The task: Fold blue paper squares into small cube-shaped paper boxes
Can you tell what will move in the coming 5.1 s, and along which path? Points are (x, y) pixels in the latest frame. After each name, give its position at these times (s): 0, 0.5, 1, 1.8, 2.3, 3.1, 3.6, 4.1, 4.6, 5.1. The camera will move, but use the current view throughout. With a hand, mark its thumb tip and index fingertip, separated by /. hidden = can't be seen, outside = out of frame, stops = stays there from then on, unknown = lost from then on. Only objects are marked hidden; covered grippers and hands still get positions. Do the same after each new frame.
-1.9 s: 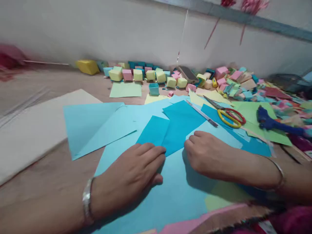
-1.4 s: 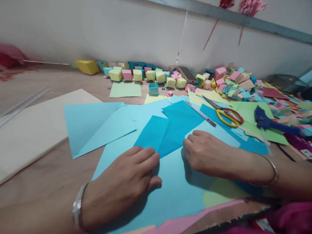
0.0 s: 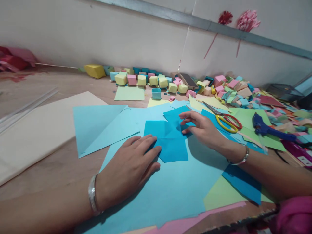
left hand: (159, 163)/(162, 153) (159, 164)/(152, 154) (158, 157)/(151, 159) (159, 175)/(160, 175) (159, 173)/(162, 169) (164, 185)/(170, 166) (163, 187)/(168, 167) (162, 182)/(167, 169) (162, 185)/(162, 174) (162, 174)/(159, 169)
right hand: (192, 130)/(180, 119) (181, 152)/(170, 151) (176, 155)/(177, 156) (169, 150)/(179, 150) (169, 150)/(179, 150) (168, 150)/(178, 150) (171, 160)/(178, 149) (183, 152)/(189, 148) (176, 153)/(183, 148) (175, 135)/(182, 137)

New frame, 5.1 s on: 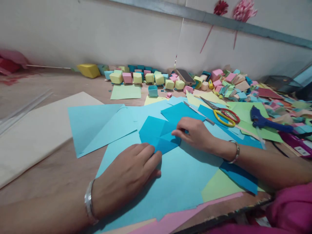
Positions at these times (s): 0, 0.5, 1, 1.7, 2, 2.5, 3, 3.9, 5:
left hand: (160, 170)/(157, 166) (154, 157)/(150, 155) (152, 158)/(153, 156) (148, 165)/(160, 155) (160, 177)/(159, 155) (160, 180)/(158, 156) (159, 178)/(159, 160) (161, 175)/(166, 155) (160, 173)/(158, 162)
right hand: (172, 131)/(179, 134) (181, 124)/(166, 120) (177, 146)/(174, 147) (169, 142)/(181, 145) (169, 145)/(174, 148) (168, 145)/(180, 146) (167, 146)/(180, 146) (167, 147)/(180, 146) (180, 147)/(183, 135)

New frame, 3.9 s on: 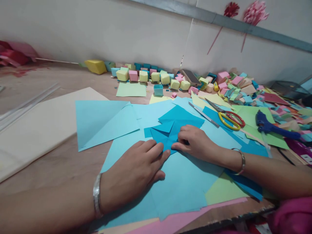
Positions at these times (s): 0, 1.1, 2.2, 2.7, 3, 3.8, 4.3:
left hand: (165, 174)/(170, 155) (164, 172)/(162, 161) (155, 150)/(153, 151) (156, 151)/(155, 149) (156, 150)/(156, 147) (160, 161)/(162, 158) (161, 159)/(161, 159)
right hand: (171, 147)/(184, 147) (184, 147)/(187, 136) (184, 147)/(182, 148) (185, 153)/(176, 149) (181, 149)/(182, 151) (172, 142)/(181, 142) (173, 141)/(180, 142)

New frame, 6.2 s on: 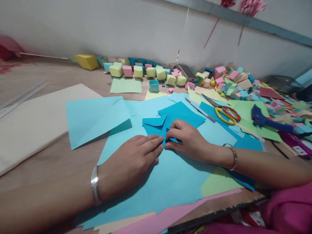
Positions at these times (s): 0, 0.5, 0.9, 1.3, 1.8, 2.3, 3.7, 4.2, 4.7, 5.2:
left hand: (159, 158)/(166, 151) (157, 157)/(166, 147) (156, 157)/(162, 150) (160, 159)/(166, 152) (158, 158)/(157, 160) (159, 158)/(161, 153) (150, 141)/(152, 143) (148, 138)/(149, 142) (151, 139)/(148, 143) (151, 137)/(153, 130)
right hand: (166, 144)/(169, 142) (169, 152)/(173, 155) (170, 156)/(168, 153) (177, 150)/(178, 154) (181, 145)/(181, 153) (179, 146)/(181, 151) (170, 149)/(170, 140) (171, 139)/(172, 141) (170, 137)/(173, 139) (169, 135)/(171, 136)

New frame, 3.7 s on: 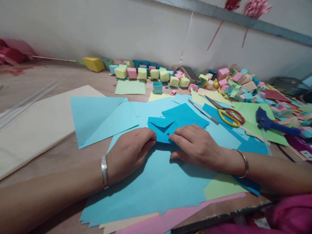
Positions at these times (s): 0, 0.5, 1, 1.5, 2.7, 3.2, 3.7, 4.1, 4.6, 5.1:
left hand: (153, 141)/(155, 144) (152, 139)/(152, 142) (155, 139)/(152, 143) (154, 137)/(157, 130) (155, 138)/(162, 126) (160, 134)/(158, 129) (161, 136)/(157, 134) (161, 138)/(159, 133) (159, 135)/(157, 133) (160, 138)/(161, 133)
right hand: (173, 150)/(173, 141) (174, 140)/(175, 142) (173, 138)/(176, 140) (172, 136)/(174, 137) (171, 138)/(174, 115) (178, 132)/(179, 124) (174, 137)/(178, 135) (175, 131)/(177, 134) (175, 133)/(176, 131) (177, 134)/(170, 129)

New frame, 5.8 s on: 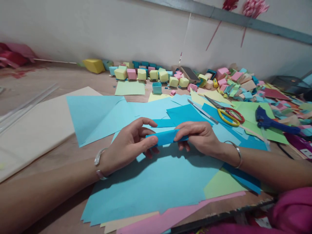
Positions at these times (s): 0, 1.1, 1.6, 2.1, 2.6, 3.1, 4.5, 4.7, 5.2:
blue folded paper square: (166, 137) (163, 142) (163, 136) (154, 128) (158, 128) (160, 131) (164, 144) (164, 144) (163, 147)
left hand: (159, 138)/(157, 130) (162, 146)/(165, 138) (154, 143)/(159, 147) (149, 134)/(155, 137) (151, 137)/(163, 128) (153, 139)/(165, 130) (158, 145)/(158, 150) (158, 146)/(158, 151) (157, 146)/(158, 152)
right hand: (185, 140)/(177, 142) (174, 142)/(171, 143) (159, 142)/(161, 144) (172, 134)/(160, 130) (170, 133)/(166, 133) (171, 134)/(168, 138) (172, 144)/(172, 148) (173, 140)/(172, 149) (165, 148)/(170, 152)

